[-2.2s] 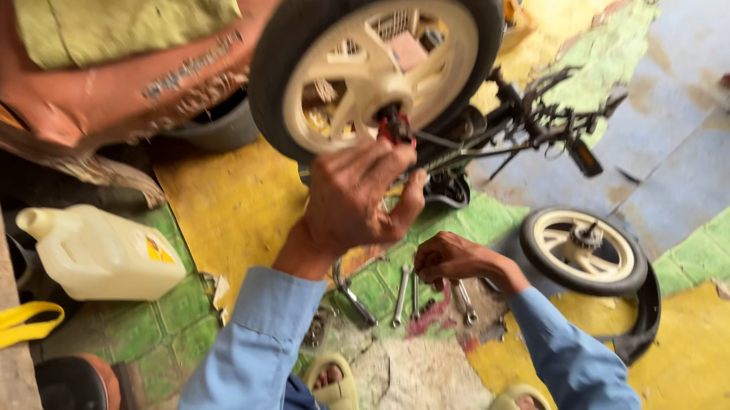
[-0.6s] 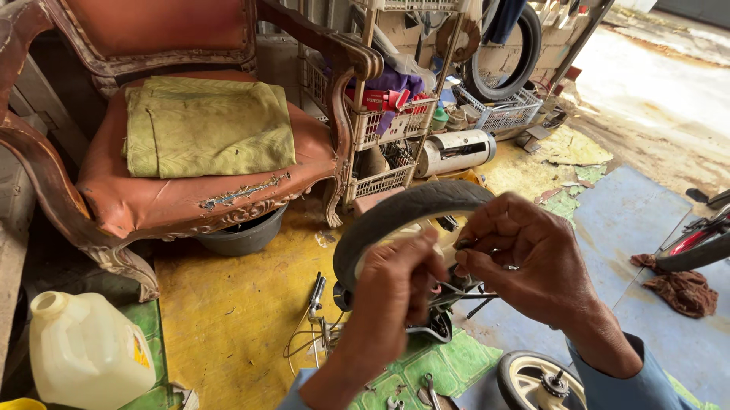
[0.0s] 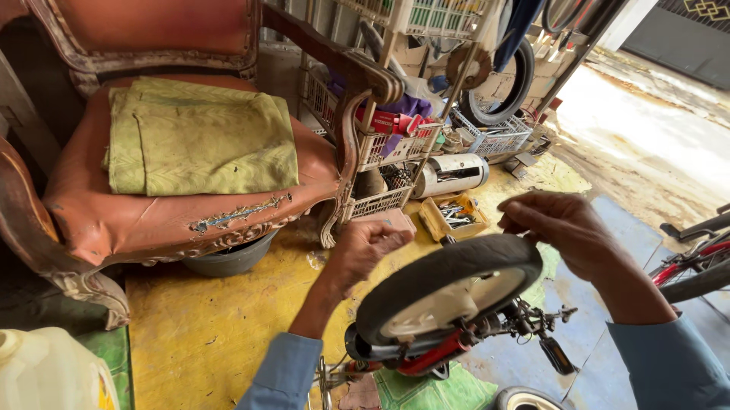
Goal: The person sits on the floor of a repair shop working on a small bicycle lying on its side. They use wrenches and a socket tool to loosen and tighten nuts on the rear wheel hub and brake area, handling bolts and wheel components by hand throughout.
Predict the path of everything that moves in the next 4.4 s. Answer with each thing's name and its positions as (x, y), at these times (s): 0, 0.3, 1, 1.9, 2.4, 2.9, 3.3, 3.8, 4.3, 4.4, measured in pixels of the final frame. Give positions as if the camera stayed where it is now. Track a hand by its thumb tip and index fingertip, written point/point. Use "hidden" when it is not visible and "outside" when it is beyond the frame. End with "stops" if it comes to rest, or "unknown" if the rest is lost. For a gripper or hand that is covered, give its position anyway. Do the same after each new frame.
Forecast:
left hand: (410, 234)/(407, 242) (391, 247)/(394, 240) (446, 269)/(457, 274) (449, 284)/(468, 277) (457, 279)/(468, 282) (421, 235)/(434, 237) (398, 242)/(404, 241) (372, 249)/(382, 250) (441, 266)/(483, 294) (450, 260)/(516, 278)
right hand: (517, 210)/(502, 206) (487, 200)/(479, 205) (532, 241)/(529, 238) (559, 246)/(552, 243) (528, 231)/(520, 233) (512, 226)/(504, 225) (507, 216)/(499, 202) (582, 272)/(565, 265) outside (667, 397)/(644, 404)

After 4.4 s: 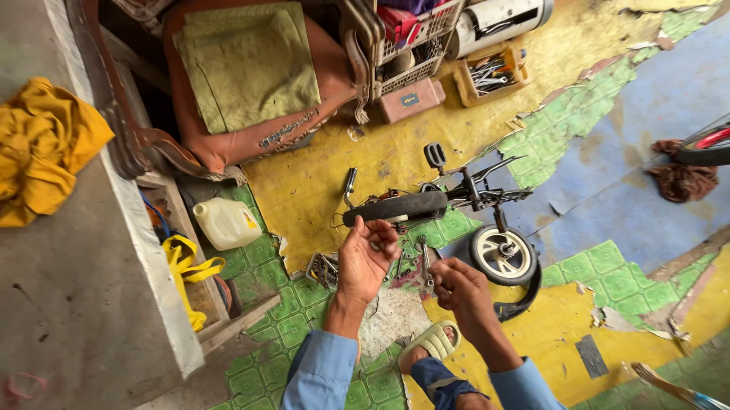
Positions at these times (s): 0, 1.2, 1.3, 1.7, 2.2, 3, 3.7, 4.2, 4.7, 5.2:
left hand: (356, 216)/(384, 225) (390, 190)/(399, 194) (389, 192)/(397, 190) (390, 187)/(388, 180) (388, 162)/(388, 159) (393, 186)/(393, 186) (394, 197)/(395, 198) (399, 200)/(397, 204) (395, 204)/(395, 206) (394, 211)/(394, 210)
right hand: (442, 269)/(434, 269) (386, 194)/(380, 186) (390, 194)/(384, 185) (401, 193)/(398, 188) (401, 171)/(402, 168) (389, 195)/(385, 193) (398, 212)/(392, 209) (397, 207)/(396, 204) stops

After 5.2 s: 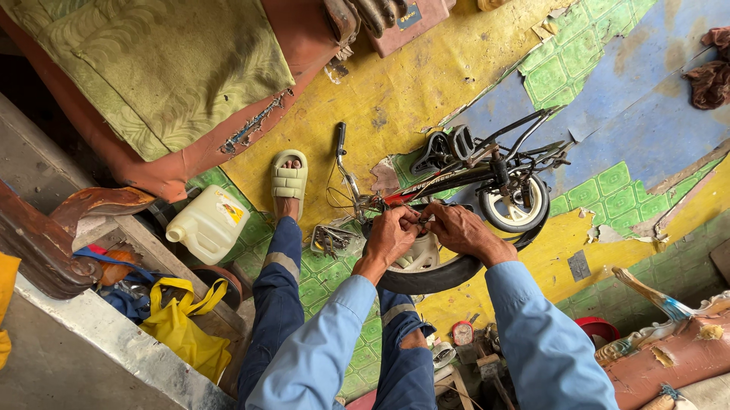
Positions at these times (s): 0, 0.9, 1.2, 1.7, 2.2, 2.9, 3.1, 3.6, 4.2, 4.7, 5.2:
left hand: (421, 225)/(419, 219) (421, 227)/(421, 215) (425, 229)/(425, 216) (421, 228)/(419, 220) (421, 229)/(414, 221) (420, 248)/(424, 227) (422, 252)/(422, 228) (420, 249)/(422, 229) (420, 230)/(422, 225) (428, 226)/(429, 225) (430, 226)/(430, 223)

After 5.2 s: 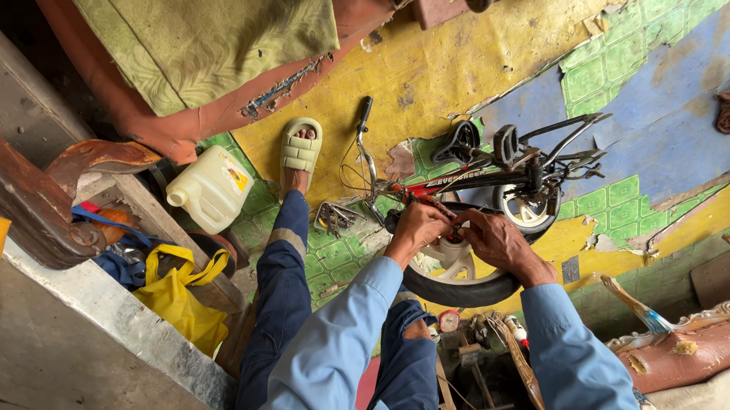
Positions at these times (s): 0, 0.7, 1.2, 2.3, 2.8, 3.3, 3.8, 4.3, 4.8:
left hand: (458, 224)/(457, 221) (450, 223)/(445, 222) (455, 226)/(452, 220) (452, 228)/(449, 226) (450, 229)/(445, 227) (478, 224)/(474, 223) (486, 255)/(486, 250) (478, 256)/(482, 248) (465, 217)/(466, 213)
right hand: (464, 231)/(456, 220) (468, 233)/(454, 223) (483, 223)/(473, 217) (458, 226)/(445, 220) (456, 226)/(443, 223) (455, 227)/(444, 208) (437, 224)/(450, 225) (427, 224)/(451, 222) (439, 225)/(449, 227)

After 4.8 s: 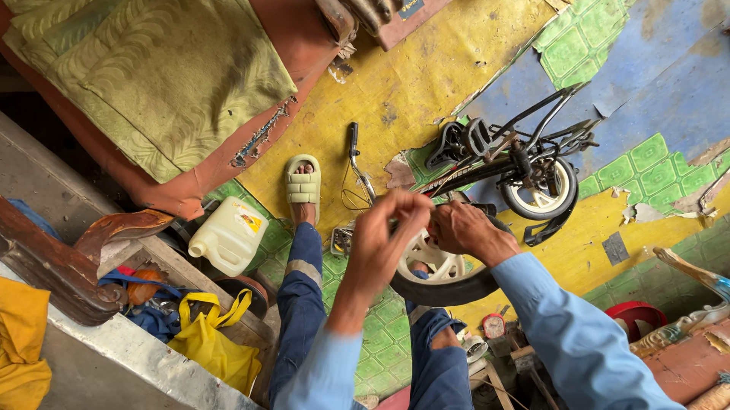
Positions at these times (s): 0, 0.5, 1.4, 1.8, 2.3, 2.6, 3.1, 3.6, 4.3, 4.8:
small black and red bicycle with cream front wheel: (459, 180) (465, 185) (472, 203) (474, 203) (476, 204) (477, 205) (477, 204) (481, 204) stops
left hand: (422, 219)/(427, 214) (437, 221)/(438, 217) (435, 220)/(434, 218) (433, 220)/(438, 213) (437, 220)/(438, 215) (433, 224)/(446, 215) (442, 219)/(438, 218) (438, 219)/(449, 209) (442, 222)/(445, 212) (442, 225)/(443, 212)
right hand: (432, 230)/(443, 229) (451, 219)/(445, 210) (450, 264)/(444, 253) (449, 261)/(444, 253) (453, 260)/(446, 253) (453, 258)/(445, 253) (453, 258)/(447, 251) (457, 256)/(448, 251) (459, 256)/(451, 252) (451, 262)/(448, 260)

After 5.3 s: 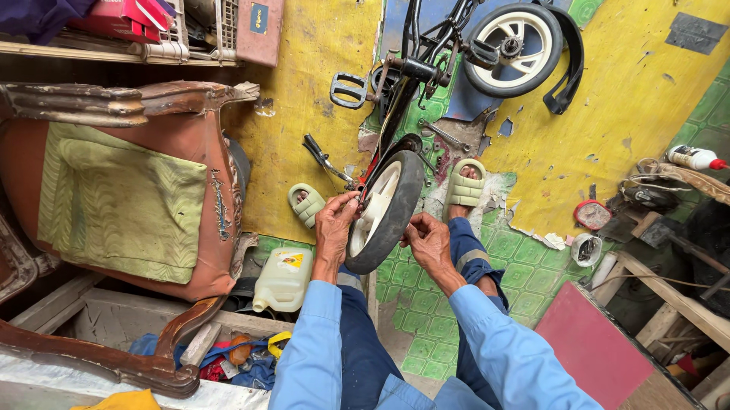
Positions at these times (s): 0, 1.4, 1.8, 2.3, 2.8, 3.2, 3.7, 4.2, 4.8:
left hand: (361, 191)/(364, 181) (357, 188)/(359, 186) (359, 189)/(361, 183) (358, 189)/(361, 180) (392, 207)/(364, 183) (361, 183)/(355, 179) (363, 180)/(358, 191) (363, 182)/(363, 184) (401, 204)/(373, 189)
right hand: (397, 214)/(396, 215) (402, 216)/(397, 217) (401, 216)/(397, 218) (403, 216)/(398, 217) (396, 212)/(395, 210) (392, 211)/(392, 210) (394, 211)/(391, 209) (399, 200)/(390, 216) (430, 200)/(422, 205)

